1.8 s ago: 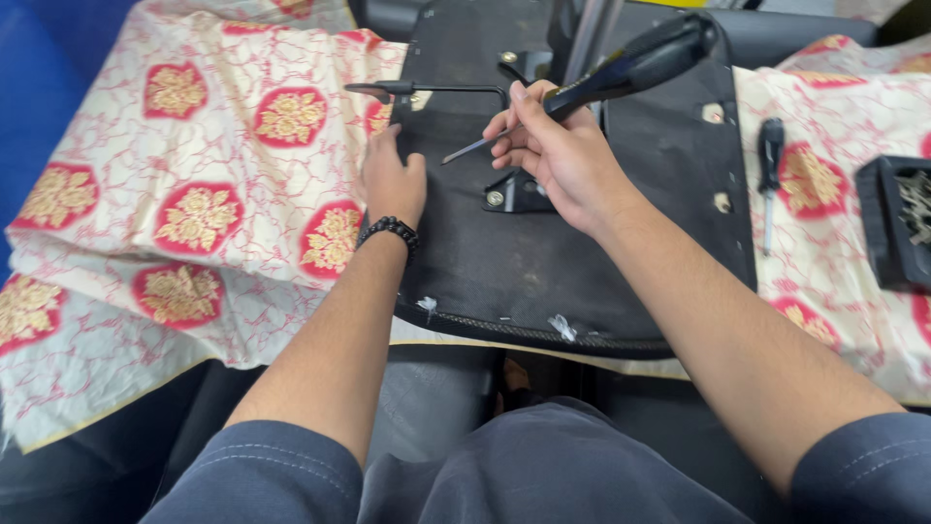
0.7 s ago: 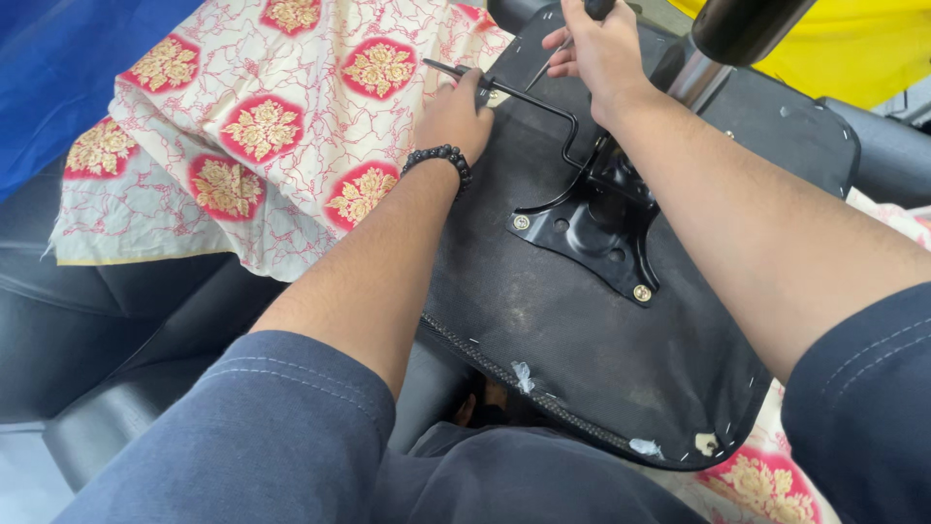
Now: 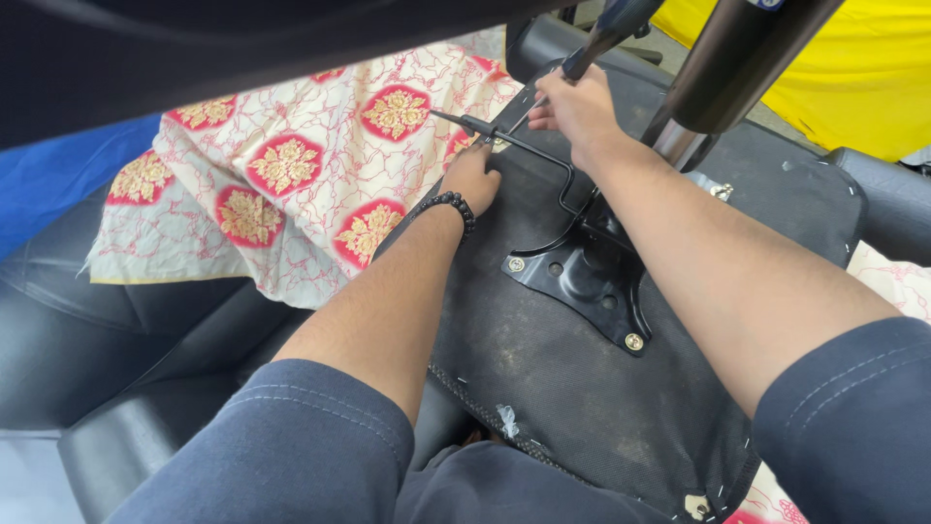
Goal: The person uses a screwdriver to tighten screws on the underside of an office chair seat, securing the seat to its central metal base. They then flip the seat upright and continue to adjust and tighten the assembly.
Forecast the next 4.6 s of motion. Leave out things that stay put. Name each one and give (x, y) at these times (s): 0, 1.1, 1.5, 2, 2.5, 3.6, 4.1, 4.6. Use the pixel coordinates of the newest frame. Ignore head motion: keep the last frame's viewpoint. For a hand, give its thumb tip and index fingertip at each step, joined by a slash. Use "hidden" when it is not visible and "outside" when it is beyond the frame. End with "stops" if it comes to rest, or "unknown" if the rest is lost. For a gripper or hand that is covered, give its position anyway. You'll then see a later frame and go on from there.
large black-handled screwdriver: (573, 68) (594, 105) (592, 106) (586, 114) (581, 103) hidden (625, 107) (604, 120)
left hand: (493, 171)/(489, 141) (500, 180)/(500, 140) (503, 183)/(511, 147) (507, 185)/(509, 146) (510, 185)/(507, 146) (500, 160)/(484, 135) (505, 193)/(495, 150) (494, 152)/(487, 139)
right hand: (541, 79)/(545, 89) (534, 113)/(526, 120) (532, 116)/(523, 122) (519, 130)/(511, 132) (520, 120)/(512, 132) (516, 110)/(514, 124) (528, 128)/(520, 142) (535, 136)/(526, 143)

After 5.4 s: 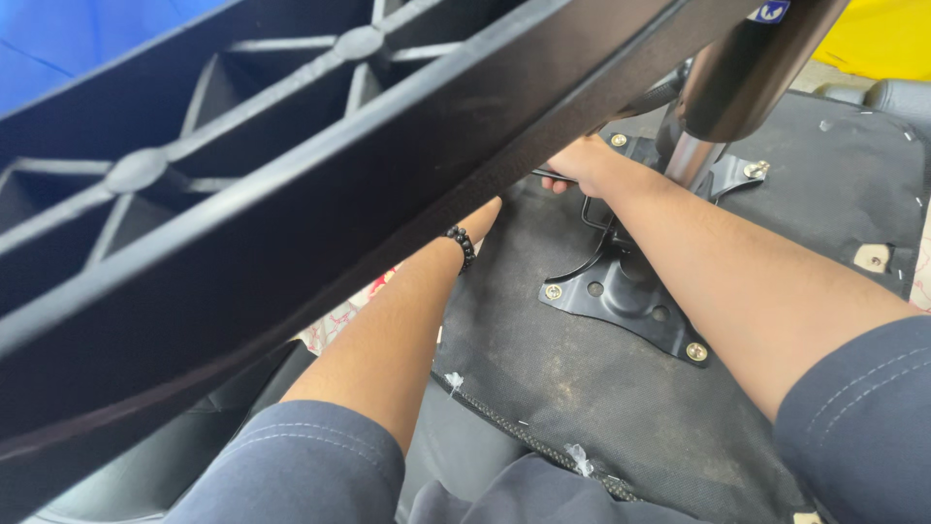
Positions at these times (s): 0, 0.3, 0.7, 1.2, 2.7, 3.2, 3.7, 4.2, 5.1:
large black-handled screwdriver: (640, 103) hidden hidden hidden (556, 91) (557, 91) (548, 99) (554, 96) (553, 89)
left hand: (489, 185)/(481, 170) (479, 175)/(460, 158) (477, 182)/(457, 164) (473, 193)/(452, 174) (510, 206)/(475, 137) (509, 207)/(477, 137) (504, 213)/(471, 143) (438, 248)/(401, 189) (451, 225)/(435, 177)
right hand: (525, 141)/(522, 153) (511, 134)/(502, 132) (514, 136)/(508, 134) (531, 133)/(531, 128) (519, 139)/(518, 146) (519, 139)/(516, 143) (508, 148)/(509, 155) (496, 148)/(496, 153) (489, 143)/(498, 155)

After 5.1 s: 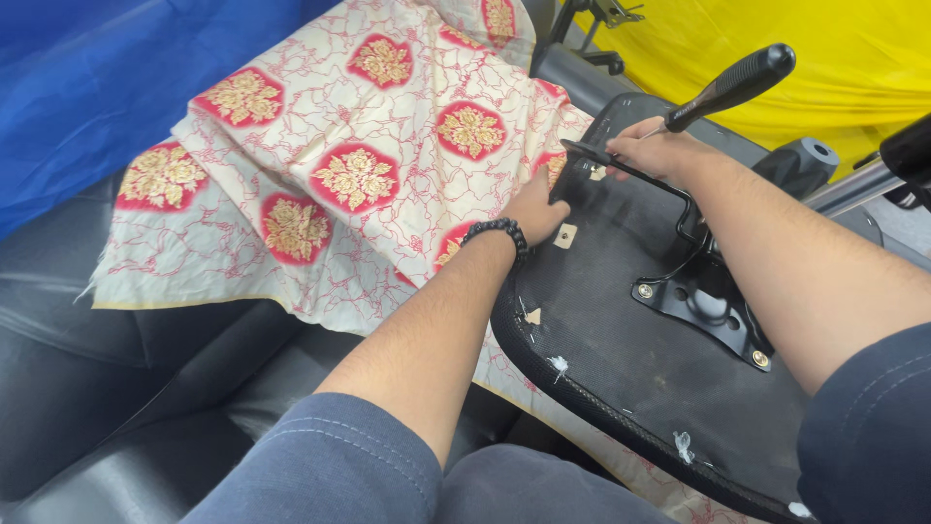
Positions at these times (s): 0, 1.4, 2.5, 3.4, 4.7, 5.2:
large black-handled screwdriver: (687, 114) (761, 446) outside outside outside outside
brass-coloured screw: (759, 358) (759, 358) (759, 358) (761, 361) (796, 357) hidden
left hand: (562, 208)/(543, 162) (808, 444)/(765, 436) (768, 362)/(777, 336) (787, 376)/(783, 357) (796, 366)/(793, 351) (796, 366)/(798, 348)
right hand: (609, 145)/(605, 158) (772, 374)/(804, 319) outside outside outside outside/(926, 306)

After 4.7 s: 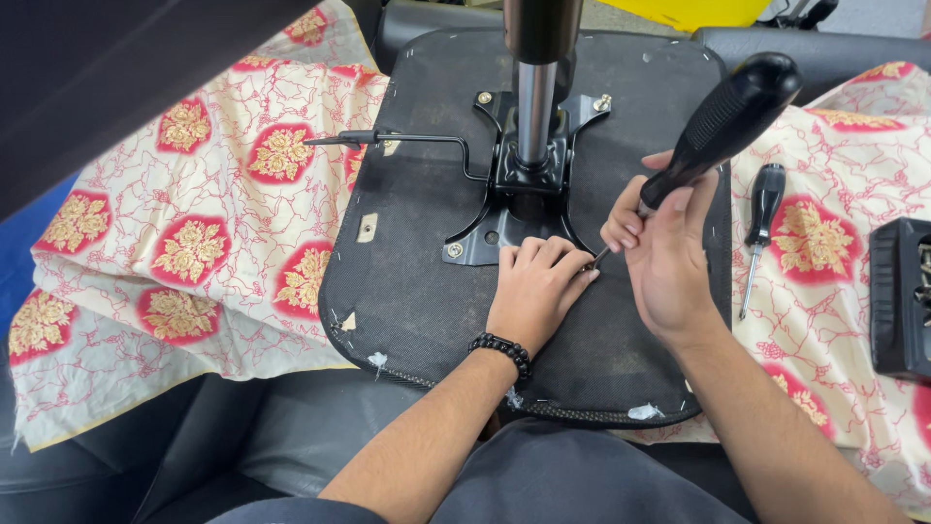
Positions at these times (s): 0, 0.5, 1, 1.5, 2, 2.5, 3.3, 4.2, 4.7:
large black-handled screwdriver: (662, 186) (651, 184) (609, 196) (606, 192) (618, 191) (622, 190) (646, 183) (674, 185) (635, 175)
brass-coloured screw: (589, 268) hidden hidden hidden hidden hidden (585, 273) (580, 273) (586, 287)
left hand: (593, 277)/(588, 262) (593, 277)/(589, 258) (595, 276)/(585, 259) (583, 280)/(586, 262) (602, 261)/(597, 241) (608, 258)/(594, 253) (598, 276)/(590, 258) (585, 282)/(590, 260) (595, 270)/(589, 254)
right hand: (681, 190)/(642, 172) (633, 210)/(634, 184) (621, 218)/(590, 185) (608, 221)/(603, 191) (626, 216)/(603, 187) (597, 208)/(585, 204) (589, 183)/(632, 211) (619, 177)/(652, 209) (583, 189)/(608, 201)

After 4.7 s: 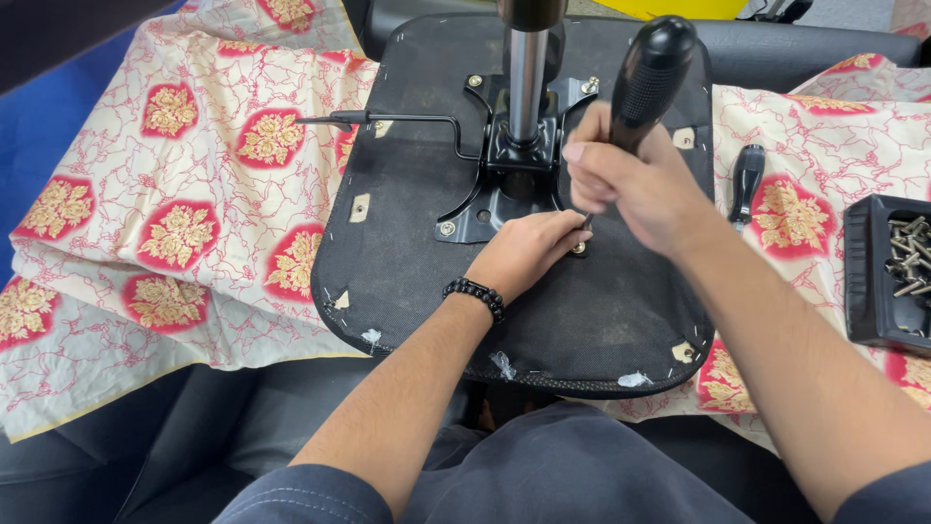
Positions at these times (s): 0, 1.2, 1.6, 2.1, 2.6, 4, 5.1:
large black-handled screwdriver: (626, 134) (639, 146) (603, 147) (595, 147) (552, 193) (770, 240) (751, 226)
brass-coloured screw: (579, 247) hidden (559, 253) hidden hidden hidden hidden
left hand: (587, 238)/(580, 224) (594, 246)/(575, 238) (586, 250)/(575, 246) (589, 253)/(566, 243) (581, 261)/(582, 247) (591, 256)/(567, 248) (545, 247)/(550, 239)
right hand: (576, 150)/(600, 160) (590, 145)/(597, 178) (570, 162)/(588, 168) (605, 171)/(591, 153) (587, 192)/(566, 179) (757, 249)/(777, 227) (572, 260)/(581, 243)

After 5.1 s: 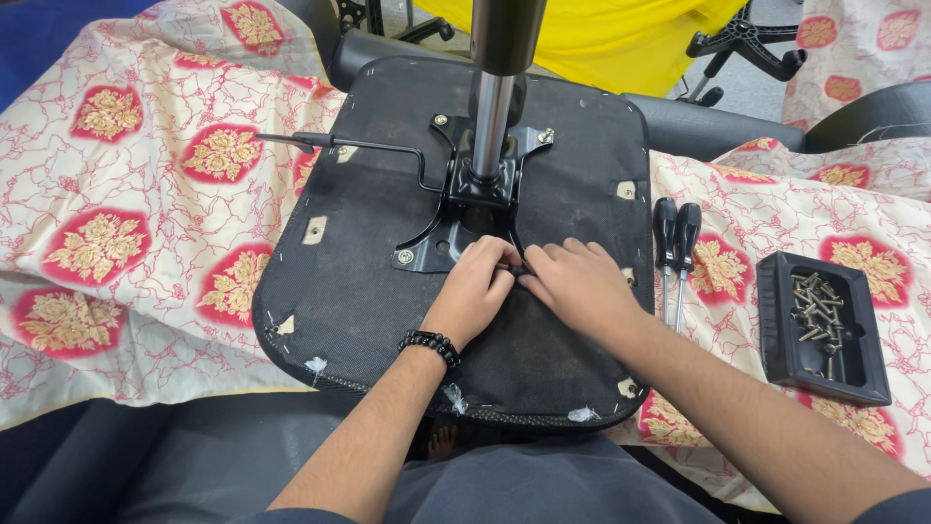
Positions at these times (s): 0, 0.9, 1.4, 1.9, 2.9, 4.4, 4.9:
left hand: (506, 269)/(510, 262) (504, 261)/(506, 268) (505, 259)/(508, 264) (505, 258)/(508, 265) (511, 265)/(512, 267) (537, 275)/(530, 264) (532, 270)/(535, 247)

